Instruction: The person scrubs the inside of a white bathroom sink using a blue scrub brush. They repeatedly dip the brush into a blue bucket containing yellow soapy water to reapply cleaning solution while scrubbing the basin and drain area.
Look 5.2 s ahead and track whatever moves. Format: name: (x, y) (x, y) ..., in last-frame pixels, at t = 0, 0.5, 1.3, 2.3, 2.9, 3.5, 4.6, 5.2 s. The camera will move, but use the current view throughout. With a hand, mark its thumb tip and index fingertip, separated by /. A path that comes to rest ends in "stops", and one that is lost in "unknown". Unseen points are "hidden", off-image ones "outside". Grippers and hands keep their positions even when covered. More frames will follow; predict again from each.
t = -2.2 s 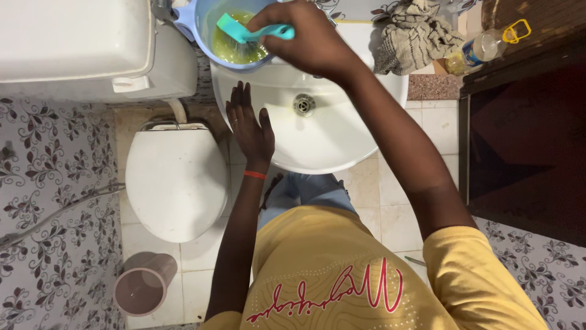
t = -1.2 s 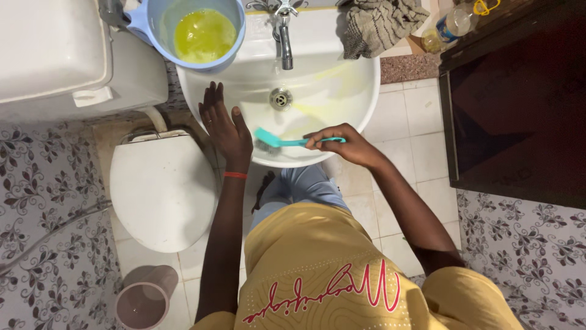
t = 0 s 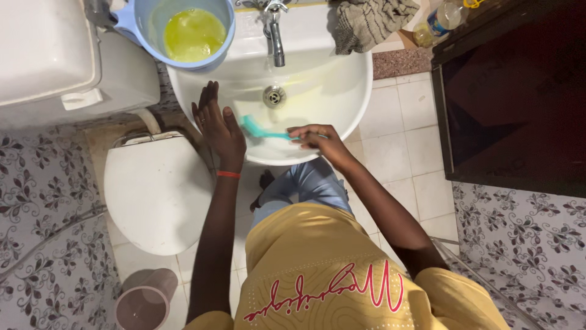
turquoise scrub brush: (278, 136) (360, 101) (293, 134) (349, 101) (352, 91) (332, 95) (255, 114) (307, 105)
left hand: (226, 106)/(215, 82) (228, 106)/(219, 83) (230, 105)/(220, 84) (230, 105)/(225, 87) (231, 105)/(226, 88) (231, 105)/(226, 89) (230, 108)/(211, 84) (228, 108)/(207, 83)
right hand: (305, 133)/(294, 133) (342, 123)/(347, 121) (306, 149)/(296, 145) (340, 136)/(336, 131) (343, 134)/(329, 122) (331, 124)/(320, 116) (273, 126)/(262, 114) (306, 133)/(298, 119)

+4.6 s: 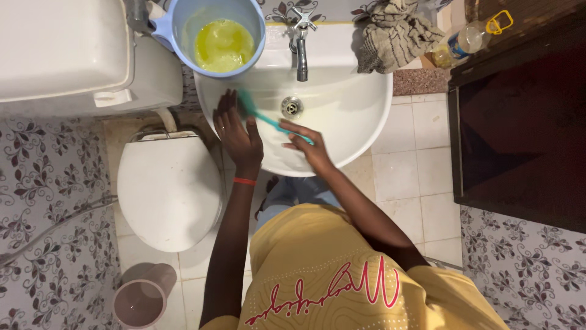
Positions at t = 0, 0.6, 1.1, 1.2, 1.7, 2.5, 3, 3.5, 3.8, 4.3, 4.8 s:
turquoise scrub brush: (273, 123) (324, 117) (312, 120) (328, 117) (282, 146) (347, 125) (321, 151) (291, 146) (329, 118) (303, 116) (266, 119)
right hand: (289, 135)/(280, 123) (320, 145)/(314, 131) (308, 151)/(306, 131) (320, 144)/(322, 124) (300, 170)/(288, 154) (339, 156)/(336, 141) (337, 162)/(324, 155) (309, 165)/(295, 154) (334, 144)/(324, 132) (312, 142)/(302, 135) (286, 150)/(278, 146)

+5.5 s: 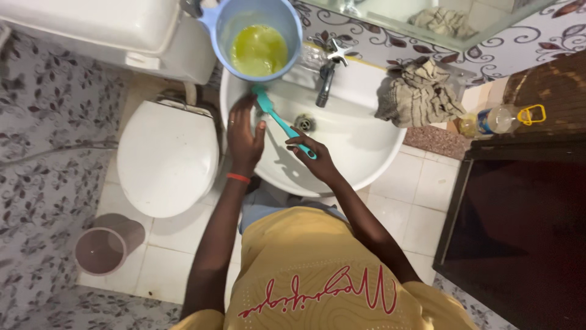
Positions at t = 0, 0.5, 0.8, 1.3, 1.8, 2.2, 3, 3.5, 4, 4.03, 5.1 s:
turquoise scrub brush: (284, 125) (336, 141) (276, 66) (316, 76) (309, 99) (316, 97) (295, 120) (296, 132) (311, 132) (306, 131) (312, 139)
right hand: (293, 152)/(289, 144) (350, 169)/(344, 160) (292, 91)/(283, 81) (337, 111)/(332, 102) (312, 118)/(304, 109) (313, 130)/(308, 121) (289, 159)/(282, 156) (303, 177)/(293, 176) (314, 175)/(309, 175) (309, 172)/(304, 172) (313, 182)/(302, 178)

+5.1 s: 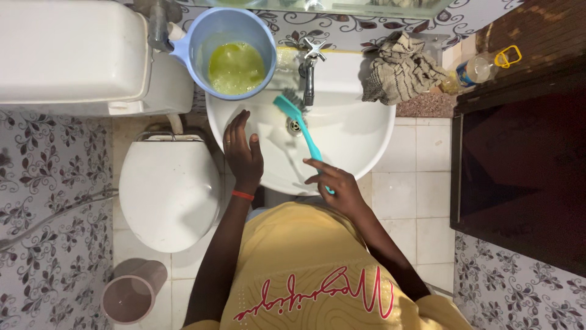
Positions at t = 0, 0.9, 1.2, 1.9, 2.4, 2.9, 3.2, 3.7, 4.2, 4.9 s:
turquoise scrub brush: (309, 141) (275, 130) (345, 139) (340, 143) (315, 138) (297, 127) (344, 135) (322, 127) (319, 122) (331, 126)
left hand: (254, 134)/(248, 113) (256, 133)/(248, 112) (256, 135)/(249, 113) (291, 147)/(272, 111) (278, 134)/(261, 113) (275, 132)/(258, 113) stops
right hand: (321, 183)/(310, 182) (289, 154)/(281, 142) (343, 163)/(351, 135) (343, 174)/(344, 149) (335, 171)/(318, 157) (311, 146)/(306, 136) (350, 153)/(346, 141) (336, 149)/(335, 143) (336, 145)/(336, 142) (353, 145)/(357, 141)

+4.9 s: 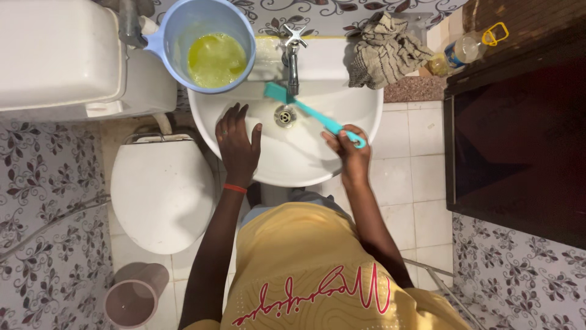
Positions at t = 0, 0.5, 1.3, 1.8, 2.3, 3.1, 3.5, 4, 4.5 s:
turquoise scrub brush: (317, 115) (338, 96) (340, 119) (313, 120) (346, 113) (302, 118) (355, 112) (308, 120) (294, 117)
right hand: (340, 132)/(345, 128) (368, 120)/(370, 114) (364, 142)/(366, 138) (335, 143)/(335, 144) (367, 132)/(370, 130) (321, 137)/(319, 134) (362, 129)/(359, 124) (326, 145)/(316, 137) (310, 140)/(305, 138)

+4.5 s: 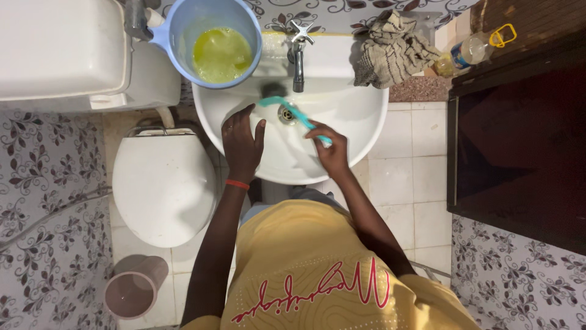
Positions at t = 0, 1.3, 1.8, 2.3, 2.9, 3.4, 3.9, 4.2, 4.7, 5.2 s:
turquoise scrub brush: (299, 116) (364, 116) (395, 107) (349, 94) (365, 40) (379, 55) (335, 113) (355, 106) (348, 90) (369, 130)
right hand: (315, 139)/(310, 137) (385, 134)/(394, 134) (420, 127)/(423, 124) (370, 112)/(376, 102) (387, 34)/(388, 28) (406, 57)/(411, 51) (340, 135)/(349, 132) (350, 132)/(354, 121) (346, 114)/(350, 101) (380, 151)/(381, 139)

